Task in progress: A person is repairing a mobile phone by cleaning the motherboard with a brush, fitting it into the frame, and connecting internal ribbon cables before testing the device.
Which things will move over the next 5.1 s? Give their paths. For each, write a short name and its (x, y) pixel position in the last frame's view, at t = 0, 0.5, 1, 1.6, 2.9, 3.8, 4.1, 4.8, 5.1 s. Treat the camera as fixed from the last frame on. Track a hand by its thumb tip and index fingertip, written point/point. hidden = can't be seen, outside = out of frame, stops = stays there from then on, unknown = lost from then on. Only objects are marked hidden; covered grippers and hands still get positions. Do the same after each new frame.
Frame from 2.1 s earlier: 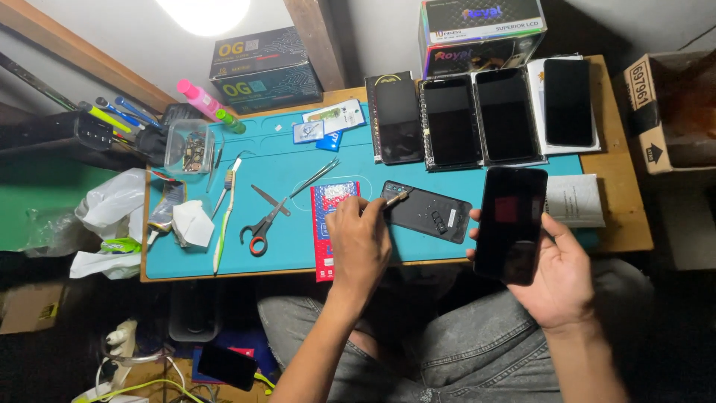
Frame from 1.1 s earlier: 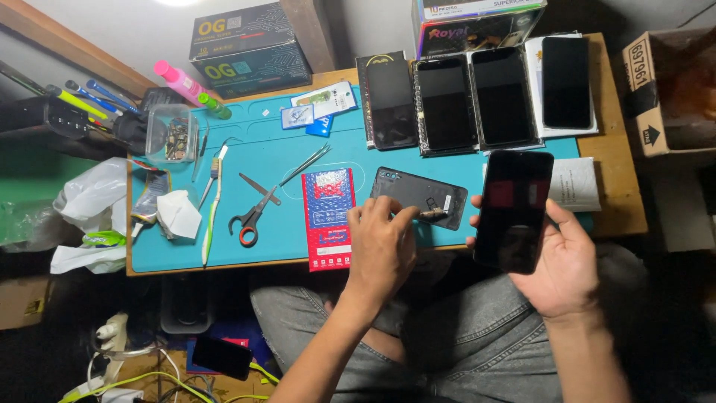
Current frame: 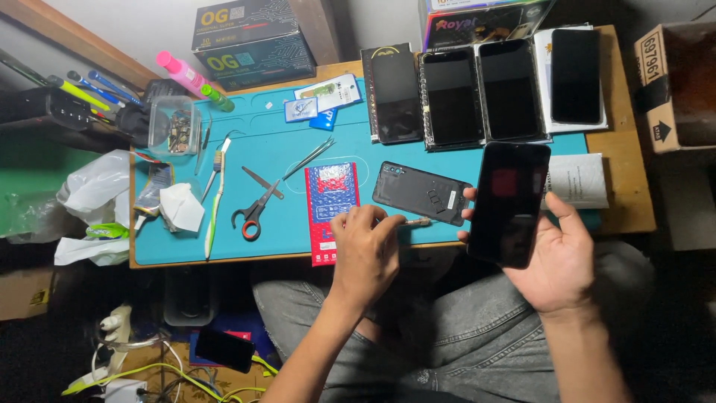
black Samsung smartphone with open back: (508, 205) (485, 204) (460, 212) (440, 224) (449, 189) (431, 227) (454, 209) (423, 216) (423, 212)
small metal precision screwdriver: (403, 224) (345, 198) (327, 203) (314, 213) stops
left hand: (392, 237)/(402, 217) (344, 214)/(348, 197) (325, 219)/(324, 199) (477, 204)/(424, 121) (399, 276)/(397, 224) (417, 221)/(407, 195) (441, 267)/(408, 198) (370, 235)/(372, 207) (407, 248)/(392, 214)
right hand: (551, 196)/(490, 175) (521, 187)/(468, 164) (493, 197)/(441, 179) (466, 211)/(412, 236) (486, 175)/(430, 160) (482, 202)/(451, 212) (482, 180)/(437, 183) (457, 193)/(416, 191) (452, 202)/(409, 187)

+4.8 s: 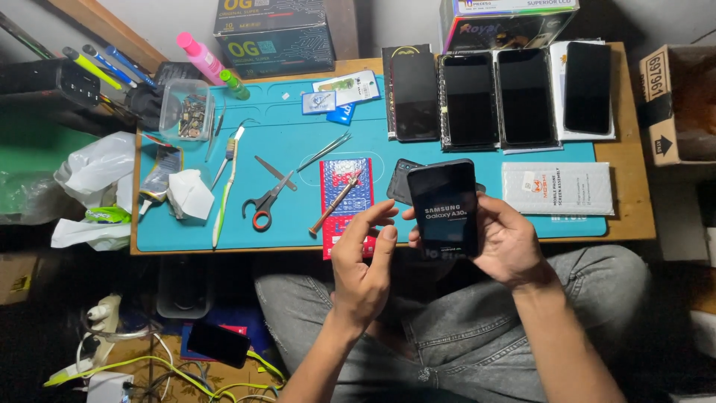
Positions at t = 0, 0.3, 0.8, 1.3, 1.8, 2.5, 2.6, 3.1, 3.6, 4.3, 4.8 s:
black Samsung smartphone with open back: (444, 210) (443, 207) (478, 204) (501, 201) (502, 213) (470, 212) (468, 210) (469, 207) (475, 205) (481, 205) (493, 197)
small metal precision screwdriver: (337, 201) (337, 201) (346, 197) (355, 197) (385, 216) (400, 227) (400, 225) (398, 222) (399, 232) (411, 234) (423, 252)
left hand: (393, 226)/(395, 198) (430, 241)/(416, 205) (349, 210)/(342, 192) (352, 209)/(354, 197) (385, 226)/(388, 215) (405, 233)/(406, 218) (402, 233)/(405, 218) (396, 230)/(402, 218) (404, 239)/(408, 225) (411, 243)/(416, 230) (425, 262)/(428, 249)
right hand: (479, 189)/(439, 185) (474, 198)/(429, 181) (508, 195)/(463, 171) (541, 192)/(499, 163) (533, 196)/(503, 193) (442, 214)/(441, 180) (433, 207)/(429, 190) (420, 214)/(441, 171) (439, 206)/(450, 173) (442, 205)/(456, 170) (507, 184)/(466, 158)

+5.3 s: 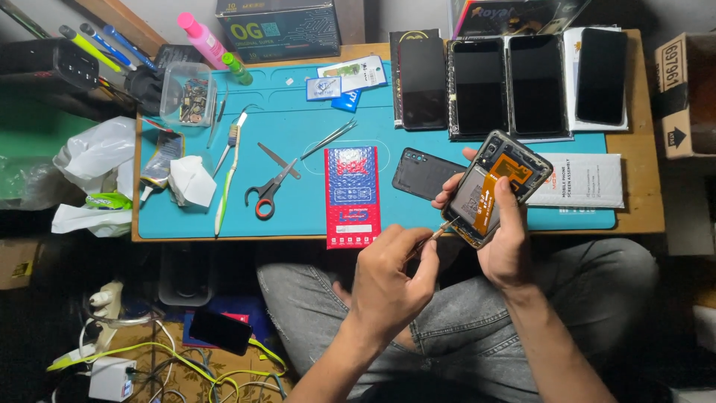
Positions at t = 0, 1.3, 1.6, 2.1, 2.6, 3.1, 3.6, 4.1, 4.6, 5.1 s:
black Samsung smartphone with open back: (497, 189) (500, 184) (502, 181) (516, 177) (498, 193) (492, 195) (491, 194) (495, 193) (495, 193) (513, 179)
small metal precision screwdriver: (431, 238) (434, 233) (436, 230) (441, 220) (422, 215) (422, 218) (423, 218) (421, 224) (422, 227) (437, 245)
left hand: (428, 249)/(432, 238) (452, 238)/(442, 203) (457, 233)/(443, 203) (443, 223)/(448, 223) (440, 212)/(437, 200) (438, 215)/(437, 205) (433, 212)/(441, 205) (434, 221)/(433, 213) (435, 225)/(436, 215) (442, 250)/(448, 238)
right hand: (503, 182)/(466, 150) (508, 173)/(471, 146) (510, 172)/(474, 146) (512, 165)/(488, 141) (461, 196)/(464, 163) (451, 199)/(457, 165) (447, 200)/(458, 162) (459, 198)/(464, 162) (461, 199)/(464, 163) (584, 167)/(480, 147)

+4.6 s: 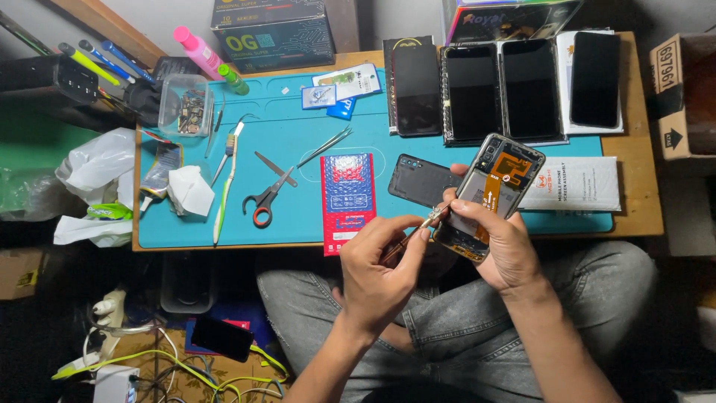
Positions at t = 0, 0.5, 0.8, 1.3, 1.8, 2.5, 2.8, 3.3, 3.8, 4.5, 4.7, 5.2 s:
black Samsung smartphone with open back: (489, 197) (505, 184) (511, 175) (505, 178) (504, 180) (505, 179) (500, 182) (495, 199) (483, 204) stops
small metal precision screwdriver: (415, 233) (431, 250) (446, 260) (447, 259) (455, 253) (454, 251) (451, 256) (415, 229) (413, 231) (414, 231) (414, 230) (413, 236)
left hand: (428, 230)/(428, 221) (436, 255)/(442, 243) (449, 269)/(452, 256) (450, 267)/(455, 251) (458, 250)/(447, 261) (457, 262)/(459, 246) (466, 261)/(457, 227) (423, 229)/(422, 220) (425, 226)/(422, 217) (424, 226)/(422, 219) (425, 225)/(424, 217) (428, 231)/(426, 224)
right hand: (455, 204)/(458, 167) (574, 170)/(472, 152) (575, 168)/(480, 141) (562, 172)/(472, 147) (557, 173)/(470, 148) (561, 171)/(473, 147) (553, 173)/(467, 151) (460, 209)/(458, 168) (443, 209)/(446, 175) (444, 212)/(446, 176) (438, 213)/(443, 177) (452, 208)/(450, 172)

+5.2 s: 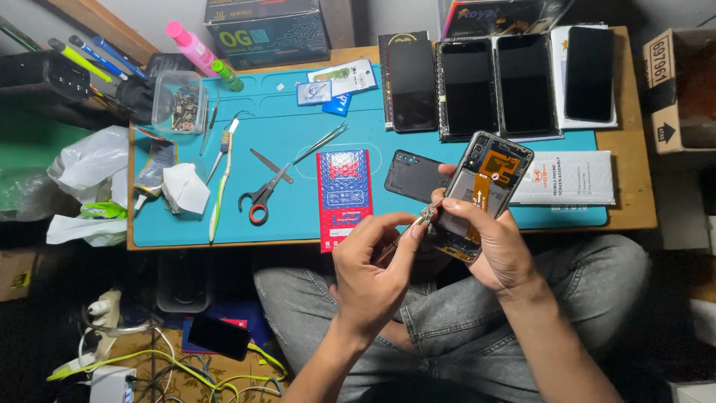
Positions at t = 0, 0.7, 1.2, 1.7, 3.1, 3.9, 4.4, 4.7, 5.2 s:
black Samsung smartphone with open back: (481, 197) (491, 195) (476, 203) (467, 208) (467, 205) (461, 200) (469, 203) stops
small metal precision screwdriver: (408, 232) (408, 235) (406, 214) (401, 207) (409, 195) (366, 211) (386, 221) (395, 223) (403, 222)
left hand: (423, 227)/(421, 219) (421, 230)/(420, 222) (418, 210)/(420, 199) (411, 206)/(413, 193) (410, 195)/(415, 194) (376, 207)/(382, 207) (391, 221)/(399, 215) (399, 221)/(413, 221) (413, 221)/(422, 215)
right hand: (447, 204)/(445, 167) (445, 200)/(452, 168) (454, 197)/(445, 167) (447, 205)/(433, 179) (446, 205)/(436, 217) (461, 204)/(464, 160) (450, 194)/(434, 188) (430, 208)/(433, 172) (422, 205)/(431, 171)

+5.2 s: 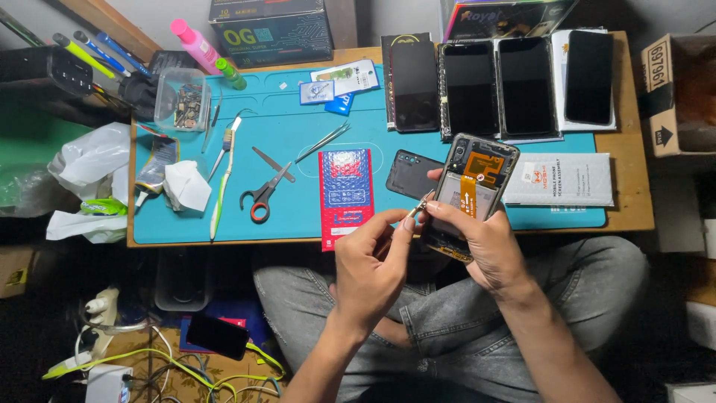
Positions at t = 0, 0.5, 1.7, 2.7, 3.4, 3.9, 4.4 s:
black Samsung smartphone with open back: (470, 198) (484, 194) (482, 197) (469, 195) (469, 195) (478, 197) (491, 197)
small metal precision screwdriver: (407, 221) (410, 227) (413, 226) (432, 223) (438, 219) (429, 219) (422, 217)
left hand: (417, 219)/(425, 214) (414, 229)/(423, 225) (416, 232)/(424, 222) (441, 228)/(443, 198) (442, 219)/(440, 213) (431, 215)/(437, 215) (424, 214)/(434, 214)
right hand: (425, 204)/(434, 171) (447, 197)/(449, 163) (449, 196)/(445, 171) (446, 200)/(437, 178) (448, 203)/(437, 182) (448, 204)/(445, 177) (453, 200)/(454, 169)

